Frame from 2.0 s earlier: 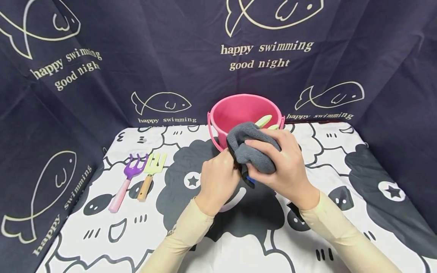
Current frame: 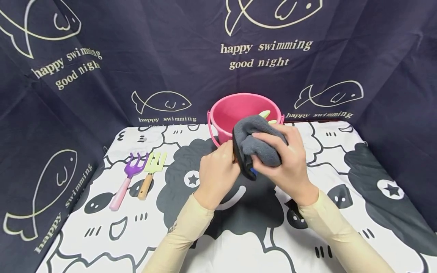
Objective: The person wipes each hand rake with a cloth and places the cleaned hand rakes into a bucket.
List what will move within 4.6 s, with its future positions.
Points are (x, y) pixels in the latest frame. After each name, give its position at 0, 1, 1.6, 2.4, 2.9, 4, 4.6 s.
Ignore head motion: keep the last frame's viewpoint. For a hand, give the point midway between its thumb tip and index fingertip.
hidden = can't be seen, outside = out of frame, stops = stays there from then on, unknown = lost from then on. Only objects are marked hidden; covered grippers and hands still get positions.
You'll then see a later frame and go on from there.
dark gray cloth: (257, 142) (286, 121) (254, 136) (257, 126) (273, 113) (282, 110) (279, 112)
light green hand rake with wooden handle: (260, 118) (235, 136) (251, 105) (235, 144) (242, 136) hidden hidden
left hand: (240, 153) (237, 142) (245, 140) (243, 144) (245, 145) (236, 120) (247, 120)
right hand: (260, 143) (292, 119) (261, 135) (261, 126) (278, 112) (288, 109) (287, 110)

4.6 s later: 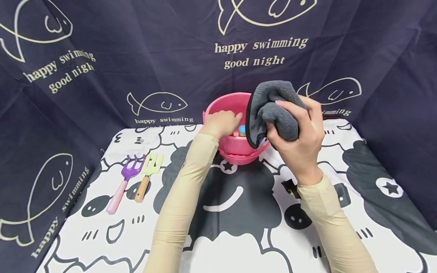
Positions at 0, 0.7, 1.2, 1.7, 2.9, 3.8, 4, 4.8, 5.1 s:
dark gray cloth: (272, 112) (282, 120) (280, 121) (287, 121) (283, 123) (275, 127) (274, 128) (263, 131) (260, 132)
light green hand rake with wooden handle: (147, 176) (147, 176) (147, 175) (147, 174) (154, 146) (196, 127) (202, 129) (227, 136) (227, 137)
left hand: (243, 120) (212, 116) (159, 154) (146, 179) (157, 145) (201, 128) (208, 129) (235, 141) (236, 143)
right hand: (280, 110) (290, 116) (289, 118) (296, 116) (291, 120) (284, 126) (282, 126) (271, 130) (267, 131)

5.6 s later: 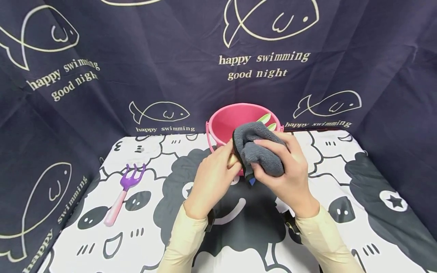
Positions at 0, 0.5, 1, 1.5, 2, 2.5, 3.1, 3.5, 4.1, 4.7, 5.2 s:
dark gray cloth: (257, 149) (249, 151) (249, 152) (255, 150) (271, 140) (284, 135) (297, 130) (262, 157) (246, 162) (249, 161) (253, 157)
light green hand rake with wooden handle: (238, 154) (233, 156) (234, 157) (236, 157) (241, 155) (242, 155) (237, 153) (232, 149) (257, 133) (260, 132) (265, 127)
left hand: (242, 153) (237, 162) (237, 166) (238, 168) (237, 170) (237, 169) (233, 166) (230, 162) (239, 162) stops
right hand: (261, 151) (251, 154) (252, 153) (258, 149) (276, 140) (290, 132) (306, 128) (271, 155) (251, 161) (255, 157) (260, 153)

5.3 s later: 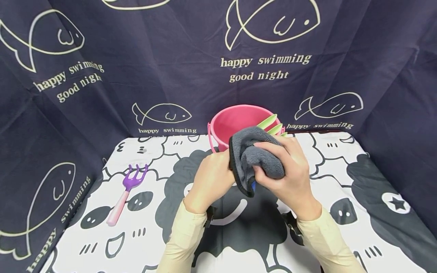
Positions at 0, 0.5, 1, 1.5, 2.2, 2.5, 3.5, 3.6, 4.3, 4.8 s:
dark gray cloth: (255, 158) (259, 155) (279, 140) (287, 134) (297, 136) (301, 141) (253, 160) (255, 159) (272, 146) (282, 140)
light green hand rake with wooden handle: (266, 128) (268, 124) (240, 153) (241, 153) (237, 145) (239, 145) (274, 130) (276, 130) (238, 163) (245, 159)
left hand: (242, 165) (242, 162) (241, 166) (240, 166) (240, 156) (243, 151) (247, 162) (247, 162) (249, 159) (252, 160)
right hand: (262, 153) (267, 152) (289, 137) (301, 132) (315, 135) (319, 143) (262, 157) (263, 157) (281, 145) (295, 137)

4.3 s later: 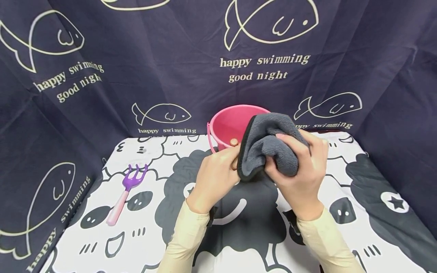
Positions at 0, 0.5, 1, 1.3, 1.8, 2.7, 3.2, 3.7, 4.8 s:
dark gray cloth: (271, 145) (280, 139) (295, 133) (301, 134) (271, 149) (251, 157) (251, 156) (254, 154) (293, 138)
light green hand rake with wooden handle: (237, 162) (244, 158) (245, 155) (243, 153) (236, 151) (272, 127) (272, 127) (275, 126) (239, 151)
left hand: (248, 159) (251, 160) (247, 158) (243, 159) (241, 153) (244, 161) (243, 162) (245, 159) (241, 154)
right hand: (280, 144) (293, 136) (311, 131) (316, 132) (286, 148) (260, 155) (261, 154) (266, 152) (308, 136)

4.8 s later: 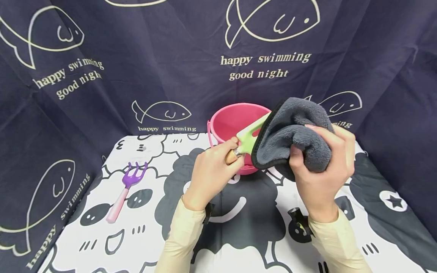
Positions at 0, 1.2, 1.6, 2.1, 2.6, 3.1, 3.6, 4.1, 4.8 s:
dark gray cloth: (294, 136) (303, 132) (300, 133) (298, 133) (297, 135) (295, 136) (288, 140) (282, 142) (269, 150)
light green hand rake with wooden handle: (240, 149) (239, 135) hidden hidden hidden (238, 136) stops
left hand: (242, 152) (242, 132) (249, 133) (251, 128) (251, 128) (228, 128) (166, 158) (129, 184) (129, 185)
right hand: (309, 134) (320, 131) (317, 131) (315, 131) (313, 132) (311, 133) (304, 137) (299, 140) (283, 148)

